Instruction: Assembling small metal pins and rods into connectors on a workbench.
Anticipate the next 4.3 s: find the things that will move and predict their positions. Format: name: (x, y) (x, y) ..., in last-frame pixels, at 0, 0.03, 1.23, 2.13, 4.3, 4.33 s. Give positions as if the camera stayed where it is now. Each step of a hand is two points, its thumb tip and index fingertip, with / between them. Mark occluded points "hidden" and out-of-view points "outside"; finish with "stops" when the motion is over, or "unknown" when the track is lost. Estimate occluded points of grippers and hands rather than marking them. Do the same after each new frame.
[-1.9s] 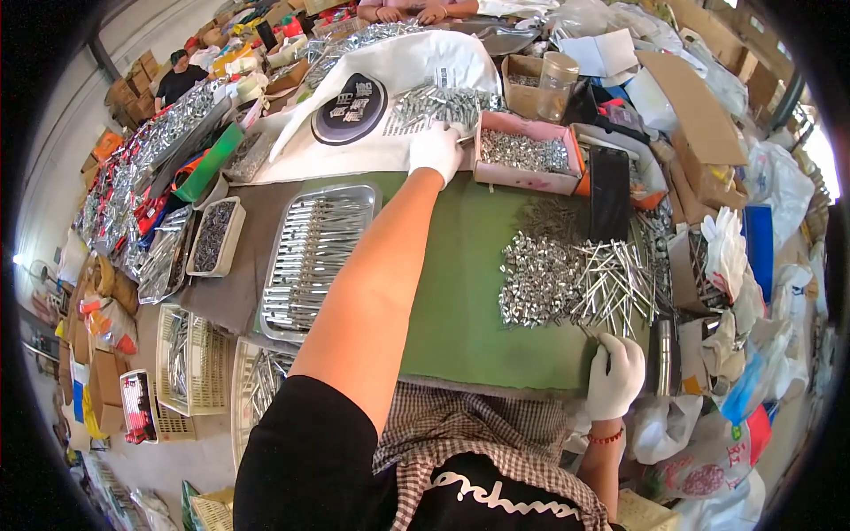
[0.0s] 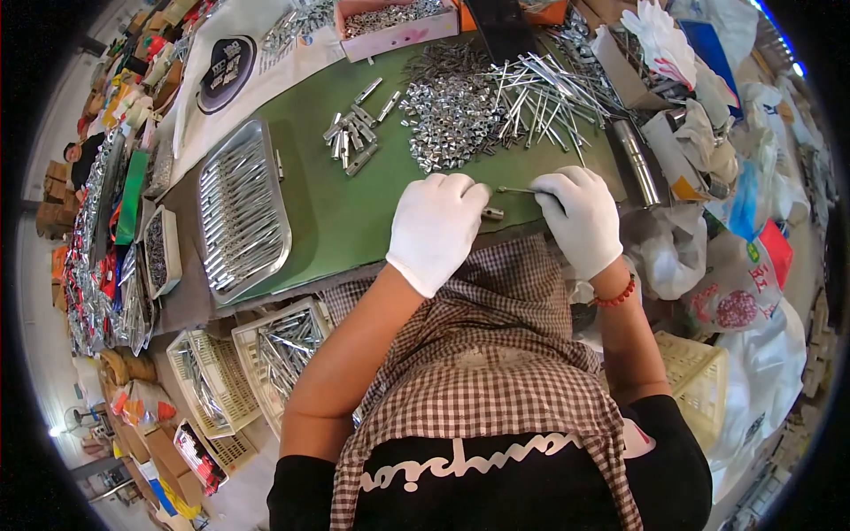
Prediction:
steel cylindrical hammering tool: (636, 162) (636, 162) (636, 162) (636, 162) (502, 222) (509, 221)
metal connector sleeve: (490, 214) (492, 216) (474, 209) hidden (470, 208) (474, 209)
thin metal rod: (518, 190) (520, 192) (503, 199) hidden (517, 189) (520, 188)
left hand: (483, 214)/(485, 200) (485, 216)/(487, 201) (466, 221)/(467, 205) (483, 217)/(477, 215) (468, 222)/(465, 210) (468, 222)/(464, 210)
right hand: (543, 196)/(540, 188) (545, 197)/(542, 190) (516, 177)/(511, 171) (509, 196)/(501, 188) (523, 257)/(520, 195) (522, 253)/(525, 191)

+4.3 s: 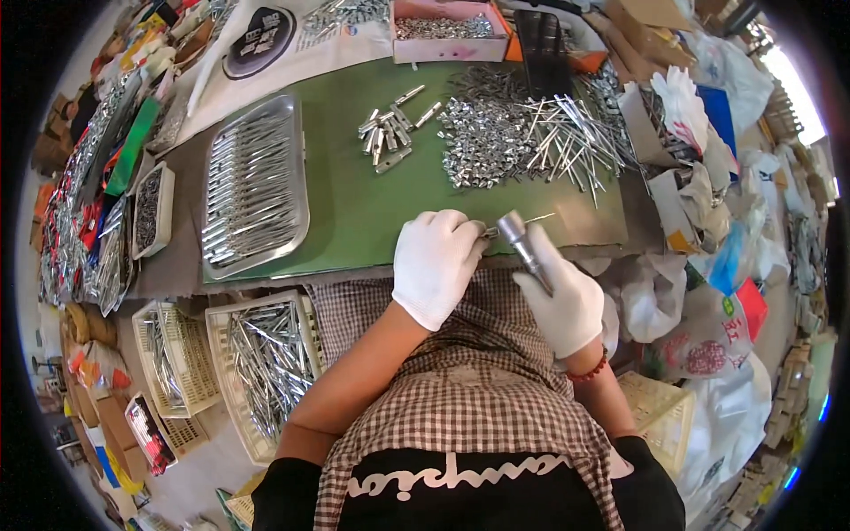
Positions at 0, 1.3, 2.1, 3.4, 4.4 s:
steel cylindrical hammering tool: (525, 248) hidden (648, 210) stops
metal connector sleeve: hidden hidden (390, 161) (481, 230) (479, 232)
thin metal rod: hidden hidden (545, 181) (507, 227) (497, 229)
left hand: (479, 243)/(477, 231) (215, 214)/(215, 210) (383, 174)/(385, 157) (472, 236)/(471, 228) (475, 240)/(471, 229)
right hand: (524, 280)/(539, 223) (600, 162)/(592, 153) (569, 165)/(560, 169) (526, 216)/(521, 210) (509, 226)/(500, 220)

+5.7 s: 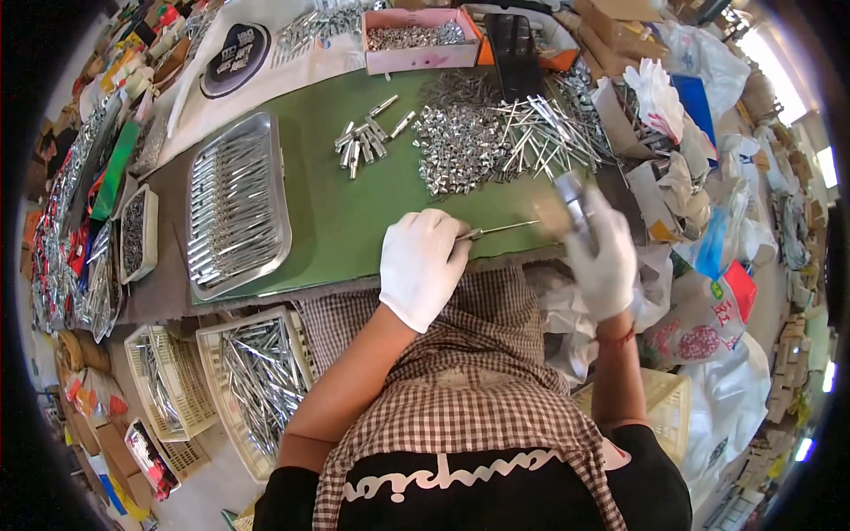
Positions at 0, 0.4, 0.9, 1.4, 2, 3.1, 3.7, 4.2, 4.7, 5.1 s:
steel cylindrical hammering tool: (575, 210) (501, 258) hidden hidden (633, 210) (633, 210) (633, 210) (633, 210) (633, 210) (626, 202)
metal connector sleeve: (470, 235) (464, 239) (473, 241) (204, 209) hidden hidden hidden hidden hidden hidden
thin metal rod: (511, 226) (516, 224) (505, 234) (232, 195) hidden hidden hidden hidden hidden hidden
thin metal rod: hidden hidden hidden hidden (526, 213) (494, 233) (497, 232) (484, 235) (498, 229) (510, 225)
left hand: (464, 242)/(460, 237) (464, 246)/(462, 238) (473, 245)/(469, 239) (213, 211)/(212, 203) (341, 180)/(332, 168) (458, 250)/(458, 241) (458, 250)/(456, 242) (457, 251)/(453, 238) (459, 252)/(448, 243) (461, 251)/(457, 244)
right hand: (571, 234)/(589, 187) (508, 287)/(515, 233) (590, 191)/(592, 171) (567, 156)/(562, 143) (533, 217)/(538, 207) (514, 231)/(513, 228) (505, 190)/(506, 183) (488, 235)/(477, 221) (481, 246)/(476, 230) (620, 219)/(636, 190)

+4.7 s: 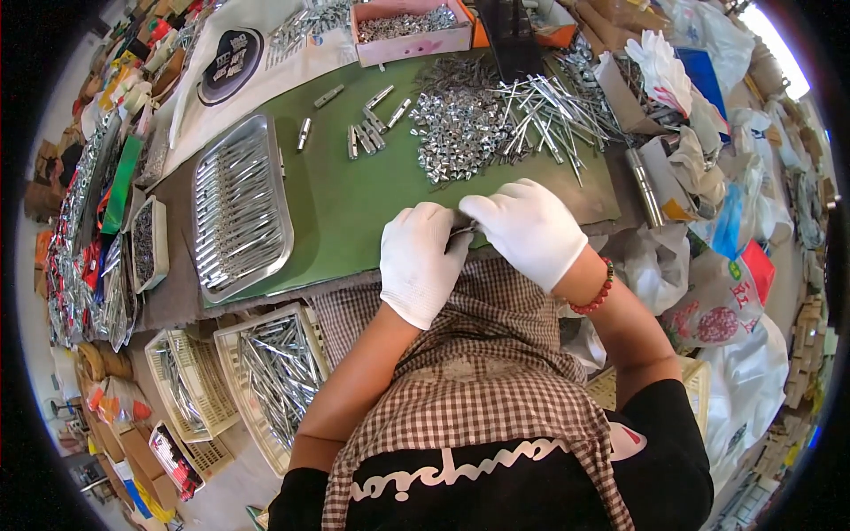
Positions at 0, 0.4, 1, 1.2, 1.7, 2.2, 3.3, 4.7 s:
steel cylindrical hammering tool: (644, 186) (634, 177) (498, 244) (580, 193) (641, 192) stops
metal connector sleeve: (465, 228) (471, 225) (461, 227) (469, 224) (464, 238) (210, 211) hidden hidden
thin metal rod: (501, 212) (512, 206) (513, 203) (509, 205) (500, 229) (239, 196) hidden hidden
metal connector sleeve: (304, 134) (304, 134) (304, 134) (304, 134) (304, 134) (304, 134) (304, 134) (482, 227)
thin metal rod: hidden hidden hidden hidden hidden hidden (564, 186) (503, 220)
left hand: (462, 237)/(450, 228) (464, 236)/(459, 229) (462, 236)/(458, 226) (465, 235)/(464, 221) (457, 241)/(451, 232) (213, 218)/(211, 212) (254, 172)/(238, 157) (473, 236)/(474, 223)
right hand: (483, 230)/(477, 214) (630, 196)/(644, 164) (510, 269)/(514, 211) (574, 221)/(597, 175) (574, 159)/(585, 151) (597, 143)/(605, 140) (594, 192)/(591, 182) (523, 209)/(522, 200)

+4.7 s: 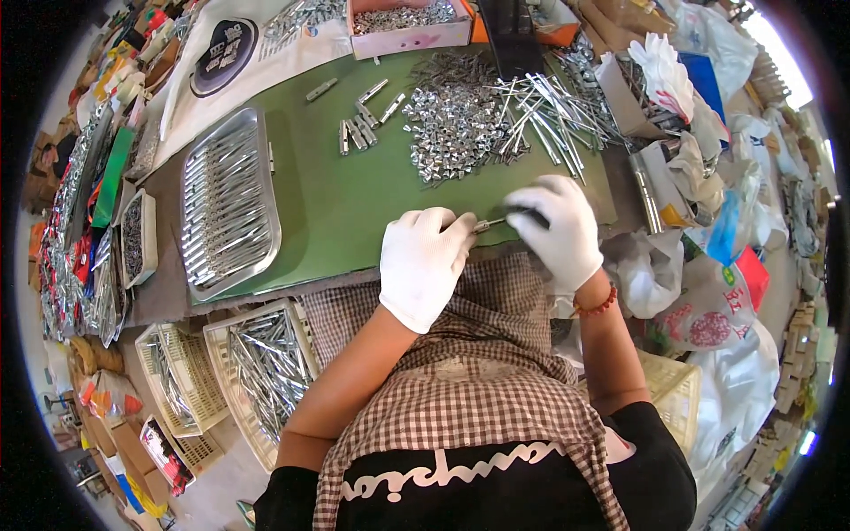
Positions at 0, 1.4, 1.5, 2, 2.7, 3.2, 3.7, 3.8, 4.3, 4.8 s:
steel cylindrical hammering tool: (645, 192) (645, 192) (645, 192) (645, 192) (575, 202) (612, 198) (643, 195) stops
metal connector sleeve: (478, 227) (480, 225) (480, 225) (478, 226) (479, 224) (482, 226) (470, 231) (397, 220) (200, 200) hidden
thin metal rod: (499, 220) (501, 218) (498, 218) (519, 213) (517, 211) (517, 212) (506, 223) (434, 210) (233, 189) hidden
thin metal rod: hidden hidden hidden hidden hidden hidden hidden (563, 165) (555, 185) (544, 184)
left hand: (468, 237)/(469, 223) (470, 238)/(471, 219) (470, 237)/(470, 221) (468, 238)/(467, 221) (468, 236)/(469, 220) (472, 237)/(476, 220) (455, 230)/(449, 223) (356, 195)/(352, 195) (200, 202)/(203, 197) (327, 81)/(328, 76)
right hand: (521, 210)/(520, 201) (509, 215)/(496, 208) (499, 219)/(487, 210) (569, 202)/(570, 180) (570, 229)/(591, 183) (594, 105)/(591, 94) (571, 138)/(572, 128) (568, 187)/(570, 177) (559, 193)/(562, 184) (549, 193)/(553, 184)

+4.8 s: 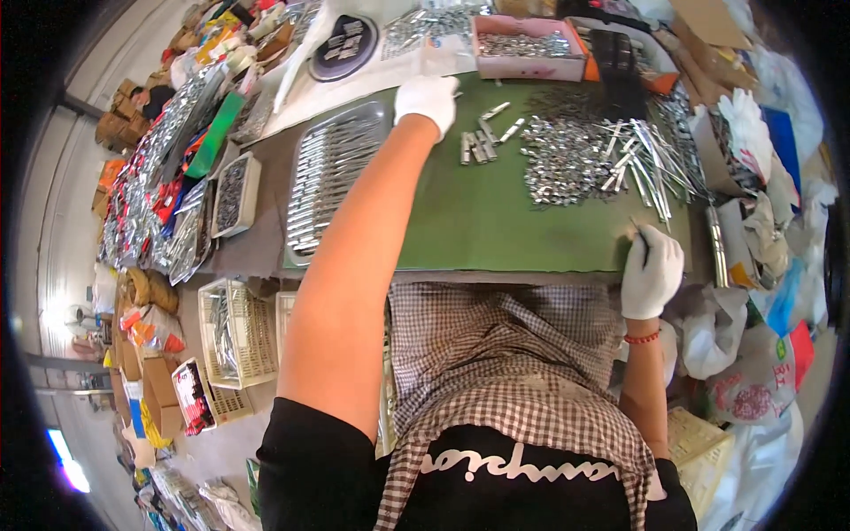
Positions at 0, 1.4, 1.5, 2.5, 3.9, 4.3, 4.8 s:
steel cylindrical hammering tool: (717, 246) (717, 246) (717, 246) (717, 246) (609, 261) (663, 256) (718, 251)
metal connector sleeve: (456, 94) (571, 249) (573, 250) (554, 254) (570, 249) (571, 250) (577, 251)
thin metal rod: (635, 226) (609, 245) (611, 246) hidden (617, 242) (606, 244) (601, 244)
left hand: (450, 92)/(450, 88) (560, 256)/(561, 250) (561, 256)/(562, 250) (548, 259)/(551, 250) (559, 256)/(560, 248) (558, 257)/(563, 246) (569, 257)/(569, 249)
right hand: (638, 235)/(643, 227) (628, 212)/(628, 208) (632, 202)/(634, 198) (573, 262)/(575, 255) (601, 284)/(622, 239) (692, 214)/(701, 203) (659, 150)/(667, 152)

